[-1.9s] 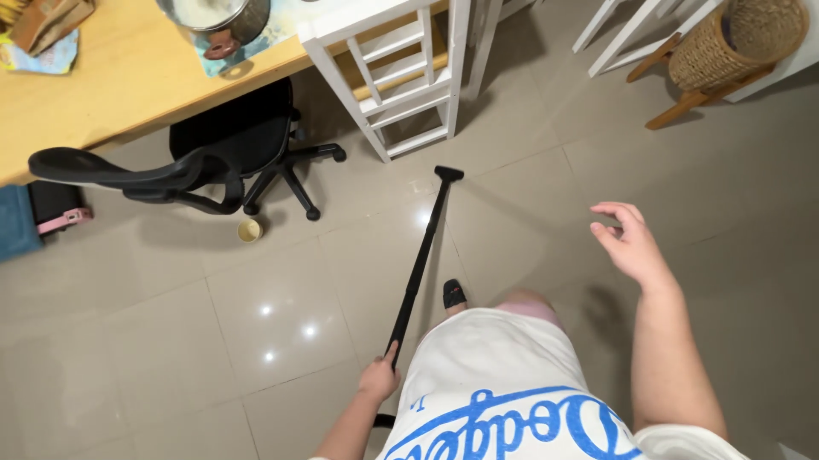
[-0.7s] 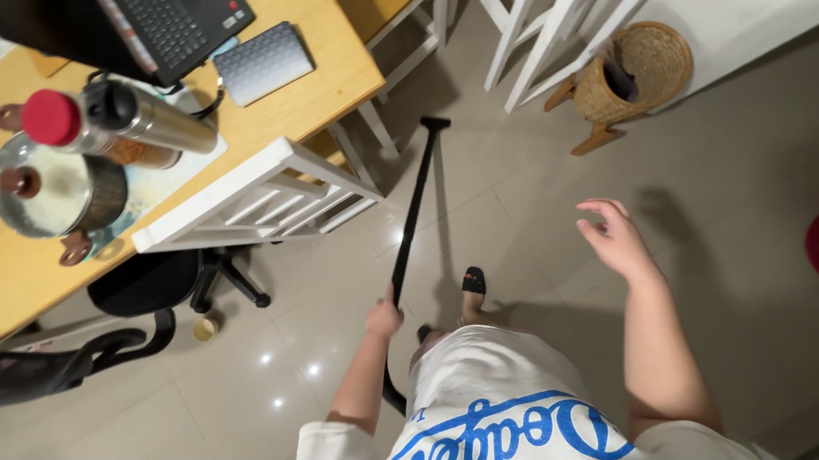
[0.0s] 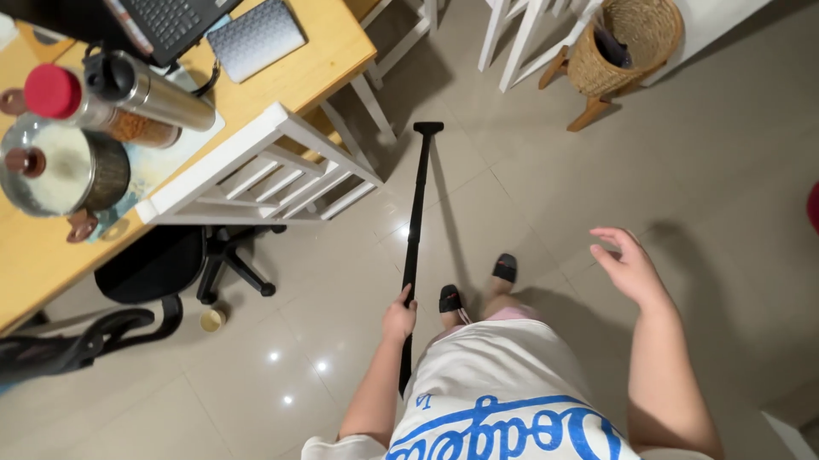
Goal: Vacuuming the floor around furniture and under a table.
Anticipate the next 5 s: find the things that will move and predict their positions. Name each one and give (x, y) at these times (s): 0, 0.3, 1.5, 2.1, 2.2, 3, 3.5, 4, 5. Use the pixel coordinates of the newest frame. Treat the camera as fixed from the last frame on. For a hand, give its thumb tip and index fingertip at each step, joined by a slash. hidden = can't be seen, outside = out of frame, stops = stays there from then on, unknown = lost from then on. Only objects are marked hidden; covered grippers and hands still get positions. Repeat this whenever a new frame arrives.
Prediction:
black vacuum wand with floor nozzle: (416, 224) (425, 216) (471, 205) (450, 173) (457, 179) (484, 220) (521, 186) (534, 203) (566, 172)
left hand: (415, 302)/(407, 285) (431, 295)/(420, 279) (507, 266)/(489, 260) (491, 224)/(471, 216) (502, 237)/(481, 228) (536, 303)/(510, 285) (540, 276)/(521, 251) (549, 307)/(521, 271) (541, 275)/(529, 235)
right hand: (595, 248)/(594, 234) (580, 201)/(576, 186) (647, 169)/(636, 159) (644, 166)/(632, 156) (643, 166)/(632, 157) (637, 196)/(625, 186) (654, 182)/(645, 171) (698, 191)/(691, 178) (689, 219)/(685, 210)

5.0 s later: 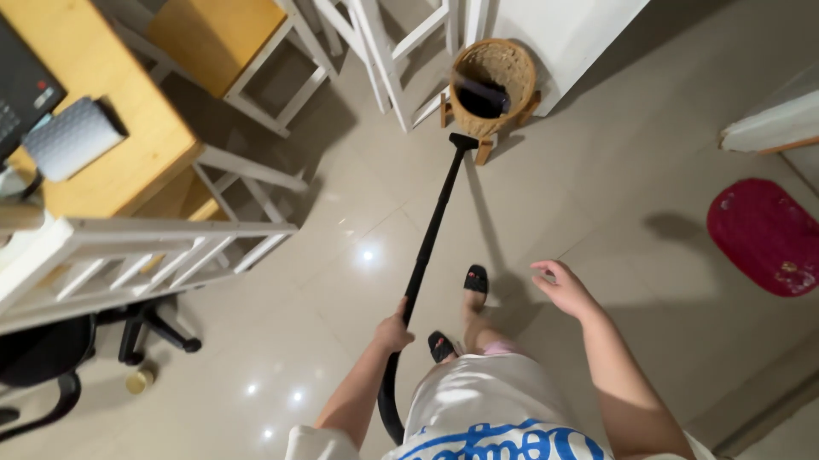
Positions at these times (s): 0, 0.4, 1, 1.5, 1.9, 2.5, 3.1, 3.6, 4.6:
black vacuum wand with floor nozzle: (433, 230) (437, 213) (421, 195) (391, 206) (442, 161) (461, 148) (468, 187) (457, 156) (434, 168)
wicker basket with wooden legs: (491, 89) (491, 89) (491, 89) (536, 131) (587, 179) stops
left hand: (409, 339)/(402, 296) (411, 297)/(402, 282) (382, 266)/(377, 246) (354, 276)/(348, 253) (401, 215)/(399, 194) (435, 213)/(427, 188) (435, 265)/(431, 247) (410, 234)/(408, 208) (376, 246)/(378, 222)
right hand: (535, 279)/(534, 267) (491, 232)/(490, 226) (480, 141)/(498, 137) (531, 181)/(542, 175) (561, 221)/(581, 222) (437, 227)/(430, 235) (438, 237)/(429, 246) (487, 243)/(486, 233) (512, 237)/(508, 231)

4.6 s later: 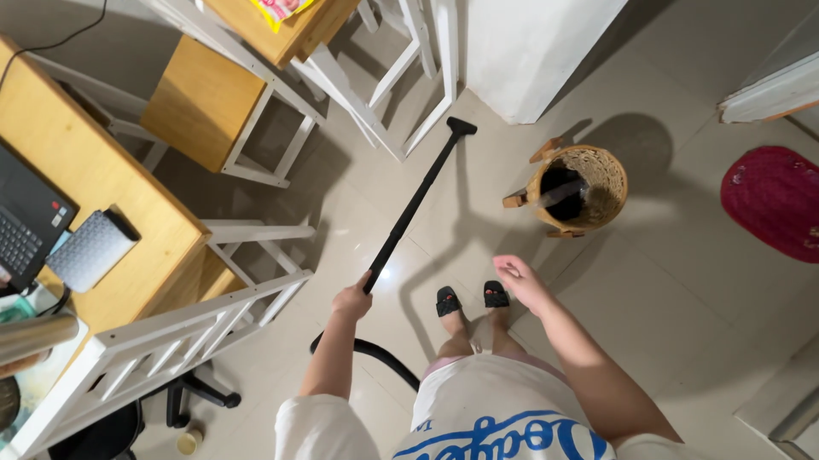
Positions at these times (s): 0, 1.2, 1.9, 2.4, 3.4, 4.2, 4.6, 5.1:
black vacuum wand with floor nozzle: (413, 207) (450, 225) (468, 238) (456, 230) (491, 205) (453, 200) (436, 229) (423, 261)
wicker basket with wooden legs: (576, 189) (576, 189) (576, 189) (576, 189) (578, 188) (540, 157) (505, 124) (487, 102)
left hand: (369, 295)/(368, 269) (407, 317)/(410, 288) (424, 327)/(429, 296) (395, 314)/(407, 285) (467, 308)/(464, 277) (416, 292)/(415, 267) (402, 325)/(401, 300) unknown
right hand: (499, 270)/(495, 262) (550, 280)/(548, 270) (535, 291)/(532, 282) (542, 299)/(539, 289) (600, 219)/(616, 224) (555, 198)/(564, 187) (522, 164)/(539, 153) (504, 142)/(519, 128)

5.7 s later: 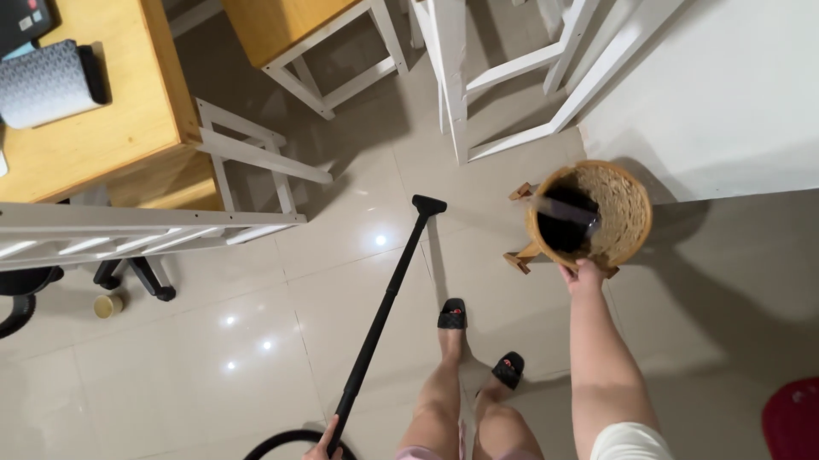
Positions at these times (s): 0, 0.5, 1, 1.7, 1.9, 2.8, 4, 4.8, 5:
black vacuum wand with floor nozzle: (380, 317) (392, 300) (393, 181) (358, 271) (349, 220) outside outside outside (87, 451)
wicker basket with wooden legs: (587, 217) (602, 179) stops
white slat-back chair with wooden seat: (154, 211) (154, 211) (154, 211) (154, 211) (154, 211) (154, 211) (172, 206) (222, 288) (256, 338)
left hand: (339, 446)/(334, 410) (358, 445)/(349, 409) (380, 269)/(376, 240) (366, 377)/(353, 347) (357, 306)/(349, 279) outside outside outside outside
right hand: (576, 259)/(581, 250) (579, 221)/(577, 214) (536, 323)/(545, 307) (484, 344)/(483, 326) (485, 332)/(483, 314) (329, 321)/(326, 308) (3, 244)/(22, 205) (111, 429)/(137, 386) outside

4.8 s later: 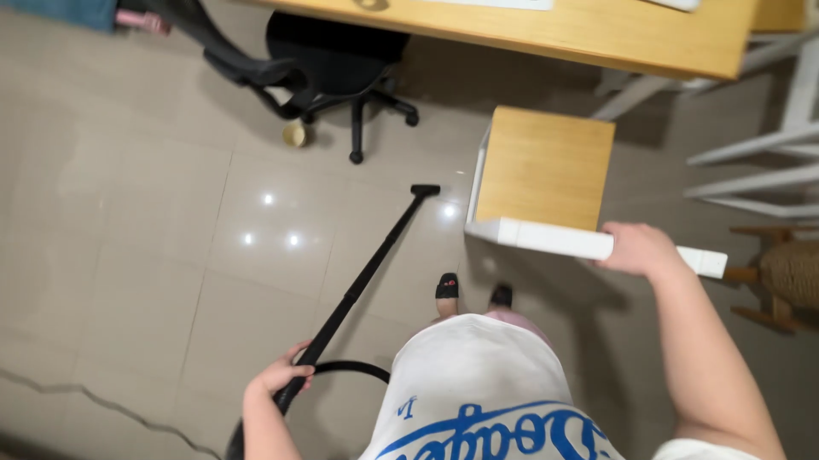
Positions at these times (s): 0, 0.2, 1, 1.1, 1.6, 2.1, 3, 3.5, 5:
black vacuum wand with floor nozzle: (362, 279) (395, 258) (467, 269) (471, 252) (518, 162) (504, 219) (569, 233) (556, 218) (449, 141)
white slat-back chair with wooden seat: (550, 192) (560, 244) (660, 324) (653, 320) stops
left hand: (312, 373)/(313, 342) (343, 351)/(343, 320) (434, 358)/(427, 331) (438, 341)/(432, 314) (492, 238)/(485, 206) (468, 305)/(464, 268) (492, 292)/(507, 264) (475, 268)/(488, 245) (450, 219)/(436, 192)
right hand: (592, 261)/(603, 240) (623, 338)/(641, 311) (636, 362)/(665, 338) (616, 339)/(635, 316) (604, 303)/(621, 288) (578, 331)/(589, 314) (578, 368)/(583, 351) (556, 303)/(563, 289) (545, 281)/(542, 266)

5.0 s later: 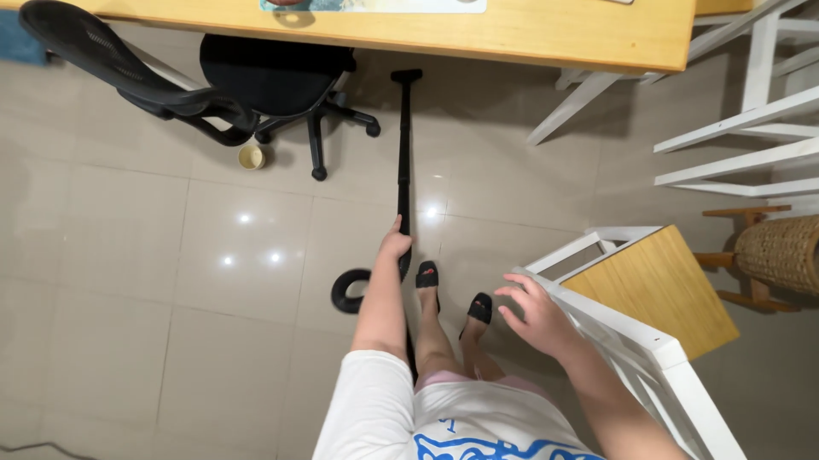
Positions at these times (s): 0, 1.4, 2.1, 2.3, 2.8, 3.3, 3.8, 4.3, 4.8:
black vacuum wand with floor nozzle: (404, 156) (422, 175) (476, 117) (488, 114) (470, 162) (497, 163) (500, 169) (405, 249) (419, 231)
left hand: (414, 238)/(397, 210) (383, 275)/(379, 246) (471, 156)/(462, 129) (486, 145)/(477, 119) (415, 250)/(413, 218) (448, 252)/(452, 216) (461, 249)/(463, 216) (349, 339)/(343, 309) (403, 336)/(393, 307)
right hand: (502, 310)/(499, 294) (490, 267)/(490, 253) (514, 276)/(512, 264) (518, 271)/(519, 262) (510, 271)/(510, 257) (510, 291)/(509, 275) (516, 307)/(515, 291) (513, 313)/(507, 295) (508, 298)/(502, 281)

